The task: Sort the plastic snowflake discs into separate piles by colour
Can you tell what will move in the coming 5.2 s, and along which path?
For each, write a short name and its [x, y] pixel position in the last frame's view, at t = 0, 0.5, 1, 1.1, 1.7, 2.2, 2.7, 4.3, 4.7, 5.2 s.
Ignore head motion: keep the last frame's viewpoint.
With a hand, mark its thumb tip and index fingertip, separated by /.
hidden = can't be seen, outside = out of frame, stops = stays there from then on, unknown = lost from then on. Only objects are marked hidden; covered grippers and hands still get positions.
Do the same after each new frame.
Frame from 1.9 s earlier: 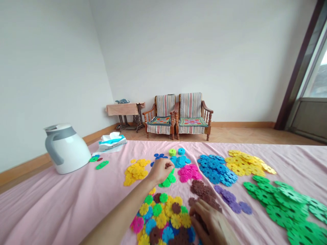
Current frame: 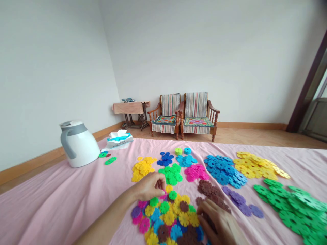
pink snowflake disc: hidden hidden [153, 195] [153, 195] [153, 196] [181, 175] hidden hidden hidden hidden
left hand: [164, 194]/[164, 191] [190, 168]/[192, 167] [165, 184]/[167, 183] [155, 192]/[159, 190] [151, 204]/[155, 197] [178, 173]/[179, 172] [187, 165]/[190, 164] [188, 170]/[190, 169] [179, 175]/[181, 175] [163, 184]/[164, 187]
right hand: [200, 215]/[200, 222] [201, 216]/[200, 222] [201, 216]/[200, 222] [200, 216]/[200, 223] [200, 216]/[200, 222] [201, 215]/[200, 222] [200, 216]/[200, 222] [200, 216]/[200, 222] [202, 215]/[200, 223] outside

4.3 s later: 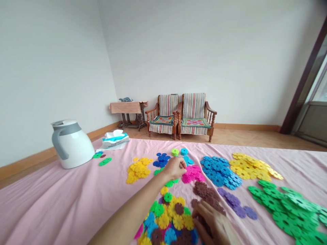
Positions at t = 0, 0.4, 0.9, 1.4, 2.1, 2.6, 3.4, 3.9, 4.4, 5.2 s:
bunch of brown snowflake discs: hidden outside outside outside outside outside outside [186, 243] [188, 235] [211, 189]
left hand: [184, 172]/[186, 170] [174, 176]/[177, 177] [158, 186]/[160, 189] [150, 179]/[151, 180] [149, 180]/[150, 182] [149, 180]/[151, 183] stops
right hand: [195, 219]/[195, 225] [196, 218]/[195, 226] outside unknown

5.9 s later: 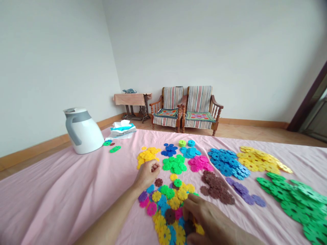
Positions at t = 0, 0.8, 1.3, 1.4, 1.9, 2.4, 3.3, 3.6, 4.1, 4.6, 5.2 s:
brown snowflake disc: [190, 227] [209, 177] hidden hidden hidden hidden hidden hidden hidden hidden hidden
light blue snowflake disc: [218, 235] [218, 235] [218, 235] [218, 235] [218, 235] [190, 203] [186, 196] [190, 170] hidden hidden hidden
green snowflake disc: [177, 183] [177, 183] [177, 183] [177, 183] [177, 183] [177, 183] [177, 183] [177, 183] [177, 183] [177, 182] [180, 159]
left hand: [159, 169]/[160, 171] [164, 167]/[166, 169] outside outside [184, 190]/[187, 193] [168, 171]/[170, 174] [188, 197]/[185, 199] [168, 168]/[167, 175] [159, 163]/[159, 169] [159, 163]/[159, 170] [161, 164]/[159, 172]
right hand: [197, 244]/[187, 226] [209, 171]/[210, 177] [213, 168]/[212, 175] [212, 169]/[212, 175] [201, 185]/[206, 194] [196, 209]/[190, 208] [191, 199]/[191, 203] [194, 171]/[194, 172] [188, 150]/[189, 148] [178, 185]/[174, 181] [182, 158]/[179, 158]

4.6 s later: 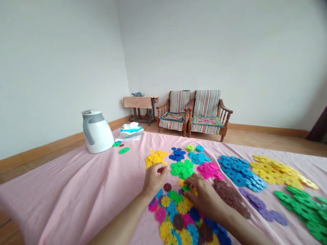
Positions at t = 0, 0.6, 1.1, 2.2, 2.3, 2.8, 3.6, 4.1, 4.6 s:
green snowflake disc: [186, 188] [189, 163] hidden hidden hidden hidden hidden hidden hidden
light blue snowflake disc: hidden hidden hidden [189, 179] [192, 175] [202, 157] hidden hidden hidden
dark blue snowflake disc: [195, 214] [195, 214] [195, 214] [195, 214] [195, 214] [195, 214] [192, 212] [190, 202] [186, 189]
left hand: [168, 167]/[168, 174] [170, 168]/[168, 176] [170, 169]/[168, 177] [171, 170]/[170, 179] [171, 171]/[171, 179] [171, 173]/[169, 181] [172, 172]/[168, 181] [172, 173]/[170, 181] [185, 186]/[186, 190]
right hand: [188, 191]/[184, 187] [191, 163]/[188, 163] [197, 210]/[194, 210] [192, 177]/[194, 180] [195, 173]/[196, 174] [201, 152]/[203, 150] [201, 222]/[192, 213] [194, 202]/[194, 212] [196, 193]/[194, 199]

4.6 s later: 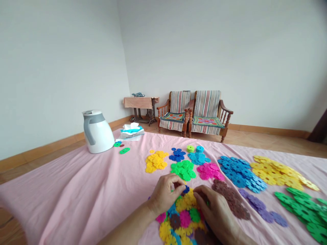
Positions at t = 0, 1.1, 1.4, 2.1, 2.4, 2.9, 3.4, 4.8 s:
light blue snowflake disc: [160, 193] [160, 193] [160, 193] [159, 192] [160, 192] [163, 170] [177, 150] hidden
left hand: [185, 186]/[186, 190] [173, 163]/[174, 165] [168, 186]/[169, 185] [157, 196]/[157, 189] [158, 200]/[158, 190] [164, 172]/[160, 168] [175, 151]/[175, 150] [186, 151]/[187, 153]
right hand: [196, 193]/[194, 200] [196, 195]/[196, 205] [196, 195]/[195, 204] [196, 195]/[195, 205] [195, 196]/[195, 206] [195, 196]/[196, 206] [193, 196]/[194, 205] [192, 196]/[192, 203]

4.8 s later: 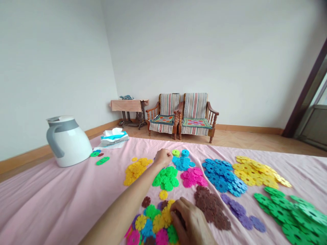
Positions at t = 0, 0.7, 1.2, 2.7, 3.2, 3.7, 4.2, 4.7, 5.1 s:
yellow snowflake disc: hidden hidden hidden hidden hidden [164, 207] [162, 206] [157, 190] [128, 167]
left hand: [171, 157]/[171, 159] [160, 177]/[162, 180] [149, 188]/[153, 191] [148, 196]/[153, 199] [153, 198]/[157, 203] [160, 205]/[162, 204] [160, 207]/[160, 206] [155, 191]/[153, 193] [125, 170]/[127, 170]
right hand: [172, 211]/[172, 220] [174, 212]/[173, 222] [173, 242]/[171, 234] [171, 223]/[166, 214] [178, 214]/[171, 207] [175, 206]/[171, 207] [170, 205]/[170, 207] [165, 201]/[166, 205] [165, 201]/[165, 208]

